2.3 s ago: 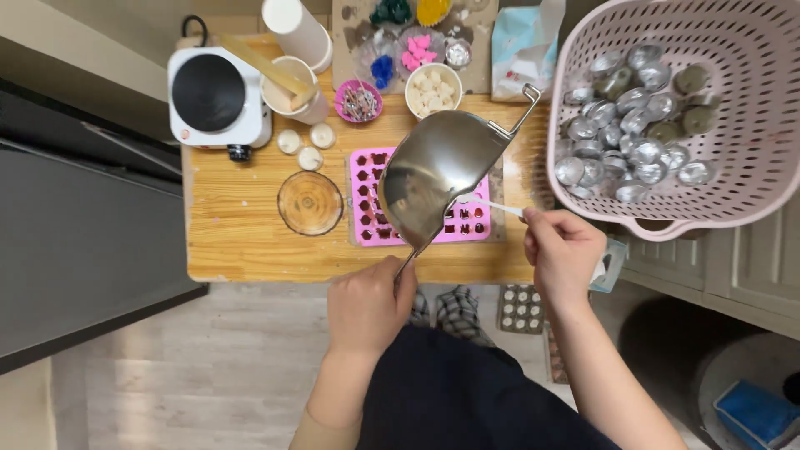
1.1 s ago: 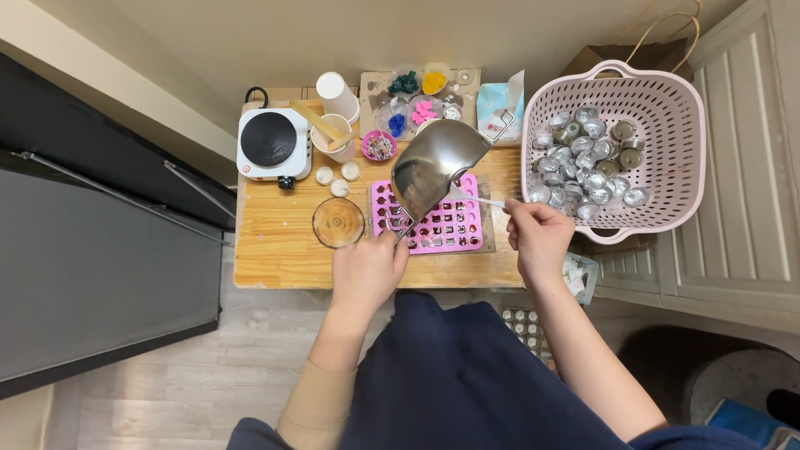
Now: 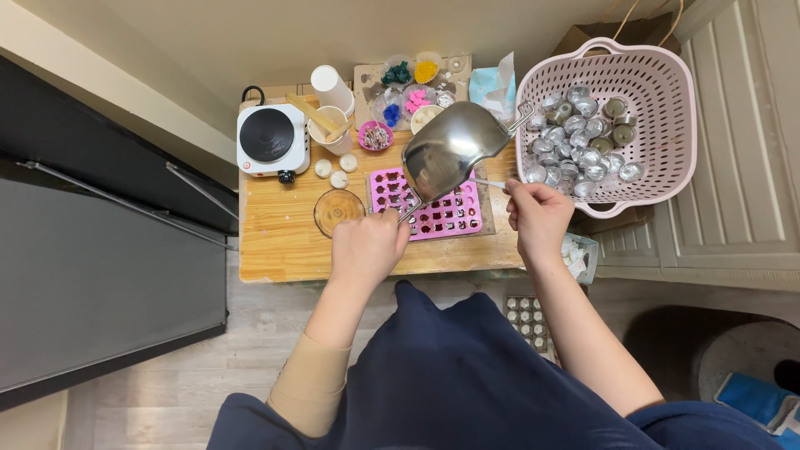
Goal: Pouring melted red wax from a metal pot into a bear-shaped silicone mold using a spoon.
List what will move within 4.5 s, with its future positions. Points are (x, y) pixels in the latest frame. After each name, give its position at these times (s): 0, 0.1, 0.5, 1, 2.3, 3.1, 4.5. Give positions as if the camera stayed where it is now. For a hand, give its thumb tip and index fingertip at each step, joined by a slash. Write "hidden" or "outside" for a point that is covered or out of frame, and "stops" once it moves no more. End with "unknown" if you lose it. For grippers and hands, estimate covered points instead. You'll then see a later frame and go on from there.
stainless steel melting pot: (452, 150) (453, 149) (457, 149) (467, 152) (457, 148) (406, 152) (390, 190)
small white spoon: (490, 183) (491, 182) (493, 184) (502, 187) (498, 185) (492, 189) (499, 219)
left hand: (406, 221)/(391, 229) (406, 220)/(390, 230) (407, 221)/(391, 229) (411, 220)/(396, 228) (409, 221)/(391, 226) (400, 225)/(394, 239) (395, 246)/(389, 265)
right hand: (512, 182)/(511, 195) (512, 181)/(511, 194) (514, 183)/(511, 193) (518, 184)/(516, 197) (521, 185)/(519, 197) (531, 193)/(529, 204) (522, 220)/(521, 230)

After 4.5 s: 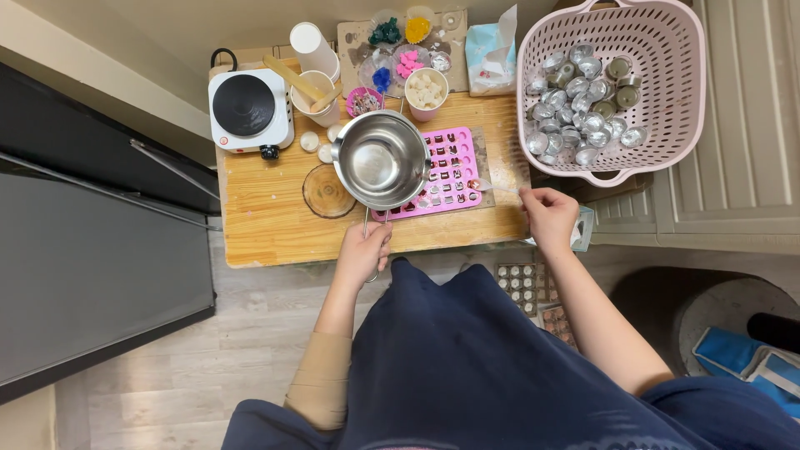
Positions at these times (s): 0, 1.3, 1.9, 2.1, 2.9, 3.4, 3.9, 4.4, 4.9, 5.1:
stainless steel melting pot: (381, 160) (385, 160) (384, 162) (381, 163) (380, 165) (346, 192) (326, 218) (327, 201) (344, 171) (347, 166)
small white spoon: (499, 189) (489, 196) (491, 185) (497, 184) (509, 174) (407, 121) (359, 116) (352, 110) stops
white tissue sheet: (505, 30) (505, 30) (505, 30) (505, 30) (505, 30) (505, 30) (505, 30) (505, 30) (539, 28) (540, 28)
blue and white tissue pack: (490, 59) (490, 59) (490, 59) (490, 59) (490, 59) (490, 59) (490, 59) (490, 59) (490, 59) (508, 34)
left hand: (389, 223)/(384, 244) (391, 224)/(385, 242) (388, 224)/(382, 244) (386, 225)/(379, 244) (383, 228)/(376, 247) (366, 249)/(365, 269) (356, 268)/(360, 287) (354, 258)/(357, 276) (368, 242)/(368, 264) (373, 237)/(374, 259)
right hand: (523, 189)/(522, 200) (489, 204)/(501, 211) (492, 191)/(501, 193) (499, 191)/(515, 198) (526, 180)/(533, 181) (445, 112)/(445, 130) (380, 109)/(386, 113) (399, 95)/(405, 90) (544, 27)/(556, 36) (551, 11)/(562, 17)

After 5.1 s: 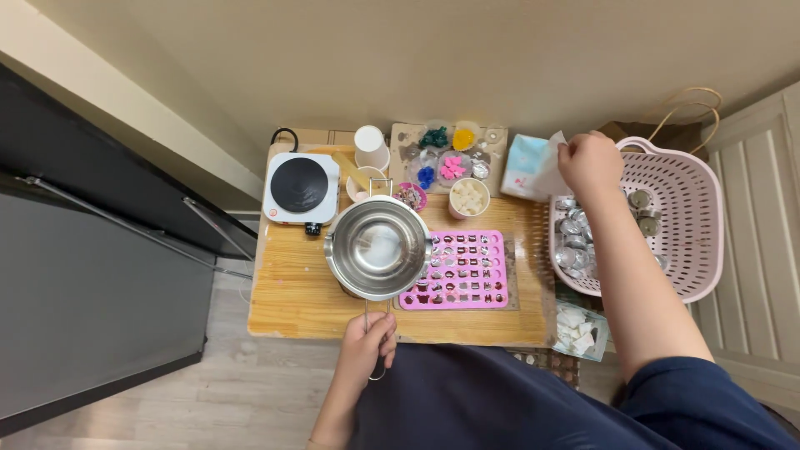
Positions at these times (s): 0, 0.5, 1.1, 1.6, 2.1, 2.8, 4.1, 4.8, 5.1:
stainless steel melting pot: (378, 247) (380, 251) (350, 270) (343, 296) (364, 278) (359, 280) (359, 280) (358, 275) (361, 269)
white tissue sheet: (552, 162) (587, 149) (581, 160) (586, 165) (573, 195) (498, 298) (416, 256) (388, 265) (391, 266)
blue and white tissue pack: (528, 167) (551, 167) (545, 181) (532, 189) (518, 194) stops
left hand: (390, 315)/(388, 336) (395, 316)/(393, 338) (369, 332)/(370, 354) (368, 345)/(370, 362) (387, 325)/(390, 340) (384, 303)/(375, 288) (371, 325)/(345, 326) (392, 318)/(394, 334) (397, 319)/(397, 340)
right hand: (561, 147)/(570, 152) (599, 119)/(608, 130) (601, 123)/(607, 128) (612, 125)/(615, 130) (616, 152)/(615, 168) (535, 209)/(516, 210) (427, 248)/(432, 255) (411, 262)/(410, 263) (410, 261)/(417, 252)

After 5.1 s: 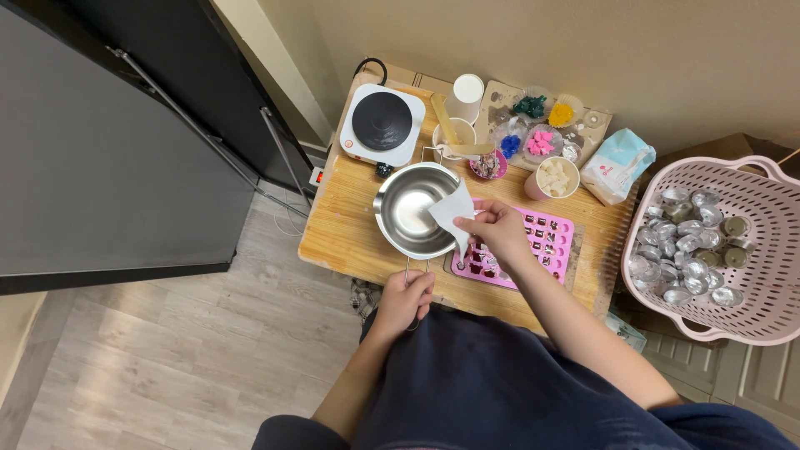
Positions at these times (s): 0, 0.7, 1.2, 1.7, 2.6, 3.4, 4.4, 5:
stainless steel melting pot: (422, 210) (436, 216) (443, 211) (463, 218) (503, 224) (511, 221) (487, 216) (468, 223)
white tissue sheet: (454, 215) (476, 209) (543, 161) (583, 174) (514, 209) (501, 230) (470, 276) (473, 239)
left hand: (432, 274)/(426, 294) (438, 285)/(430, 311) (439, 286)/(430, 316) (454, 296)/(444, 324) (480, 298)/(469, 325) (483, 296)/(473, 318) (473, 294)/(467, 305) (467, 285)/(456, 303)
right hand: (460, 220)/(468, 213) (481, 214)/(495, 218) (549, 170)/(547, 172) (597, 176)/(614, 152) (550, 255)/(529, 225) (540, 271)/(511, 240) (474, 270)/(458, 266) (465, 231)/(449, 225)

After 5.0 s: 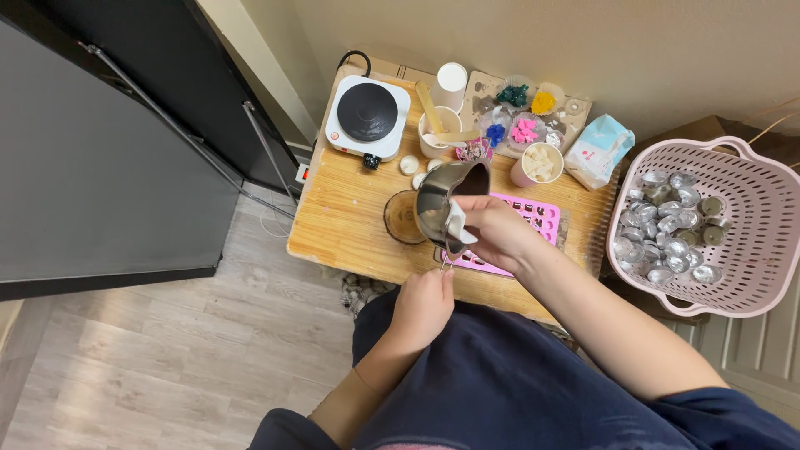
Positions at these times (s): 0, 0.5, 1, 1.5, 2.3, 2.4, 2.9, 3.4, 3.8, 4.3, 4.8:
stainless steel melting pot: (450, 202) (446, 204) (421, 156) (432, 151) (418, 148) (421, 147) (446, 157) (448, 167) (450, 167) stops
white tissue sheet: (458, 224) (476, 177) (510, 242) (499, 273) (486, 284) (487, 284) (438, 142) (440, 163) (436, 199) (437, 205) (447, 201)
left hand: (453, 271)/(443, 289) (445, 268)/(439, 284) (453, 249)/(444, 266) (483, 274)/(457, 266) (482, 279)/(452, 269) (482, 281)/(453, 268) (486, 271)/(453, 278) (469, 261)/(451, 278) (459, 255)/(448, 277) (453, 252)/(445, 269) (452, 253)/(444, 265)
right hand: (450, 216)/(434, 211) (481, 186)/(466, 173) (531, 229)/(512, 224) (502, 252)/(495, 237) (499, 295)/(484, 267) (500, 289)/(486, 264) (462, 167)/(449, 144) (468, 184)/(462, 171) (443, 196)/(435, 187) (436, 199)/(431, 193) (465, 199)/(460, 196)

